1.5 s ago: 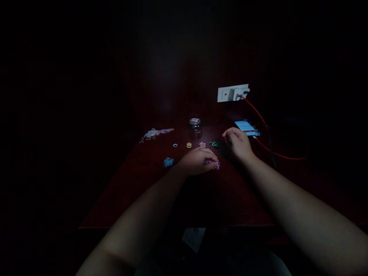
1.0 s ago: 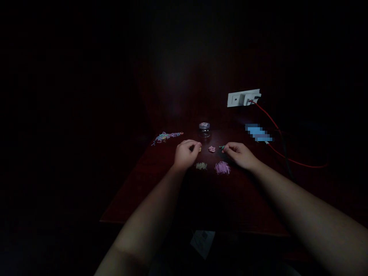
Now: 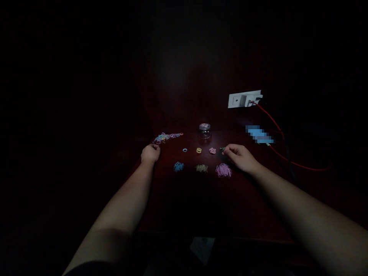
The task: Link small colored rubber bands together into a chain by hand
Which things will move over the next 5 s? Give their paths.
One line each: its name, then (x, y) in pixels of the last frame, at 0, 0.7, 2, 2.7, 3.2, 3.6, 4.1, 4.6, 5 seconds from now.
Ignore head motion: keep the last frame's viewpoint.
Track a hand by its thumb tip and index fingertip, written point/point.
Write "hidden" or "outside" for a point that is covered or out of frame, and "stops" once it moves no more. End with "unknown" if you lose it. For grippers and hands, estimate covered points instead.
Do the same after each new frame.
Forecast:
small teal rubber band: (155, 146) (161, 145) (217, 150) (218, 154) stops
left hand: (160, 149)/(158, 148) (161, 150)/(161, 147) (214, 148)/(215, 148) (214, 155)/(215, 154) (217, 158)/(218, 157) stops
right hand: (224, 150)/(224, 156) (223, 151)/(224, 157) (220, 158)/(222, 155) (221, 156)/(222, 157) (220, 156)/(222, 157) (220, 157)/(222, 157) (218, 159)/(218, 157) (218, 157)/(222, 158) (220, 155)/(222, 156)

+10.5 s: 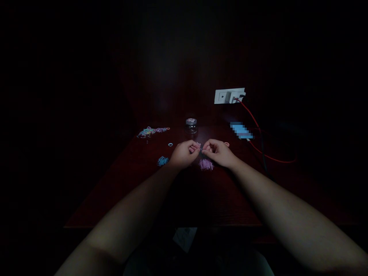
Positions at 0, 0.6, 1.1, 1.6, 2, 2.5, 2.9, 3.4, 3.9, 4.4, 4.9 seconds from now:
left hand: (199, 150)/(200, 149) (200, 152)/(201, 151) (201, 152)/(200, 152) (201, 152)/(199, 152) (201, 151)/(199, 152) (201, 152)/(199, 153) (201, 152)/(199, 153) (203, 153)/(199, 154) (203, 153)/(199, 154) (201, 147)/(198, 153) (193, 141)/(194, 148)
right hand: (202, 152)/(204, 151) (204, 150)/(205, 151) (206, 150)/(205, 150) (203, 153)/(205, 151) (203, 151)/(206, 151) (203, 151)/(205, 152) (203, 150)/(205, 152) (203, 150)/(205, 151) (203, 149)/(205, 151) (204, 151)/(205, 152) (207, 158)/(205, 158)

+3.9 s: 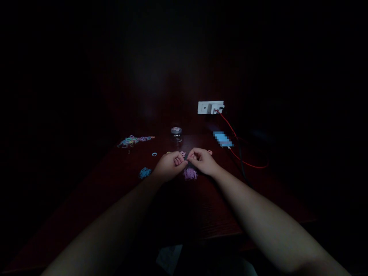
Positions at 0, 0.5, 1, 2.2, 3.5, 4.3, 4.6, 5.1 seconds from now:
small blue-purple rubber band: hidden hidden hidden (123, 150) (186, 157) stops
left hand: (187, 162)/(183, 163) (184, 156)/(182, 162) (177, 150)/(178, 158) (126, 151)/(125, 153) (187, 157)/(183, 161) stops
right hand: (187, 158)/(189, 159) (188, 160)/(189, 161) (191, 167)/(190, 167) (191, 160)/(187, 161) (185, 161)/(186, 160) (188, 158)/(188, 160) stops

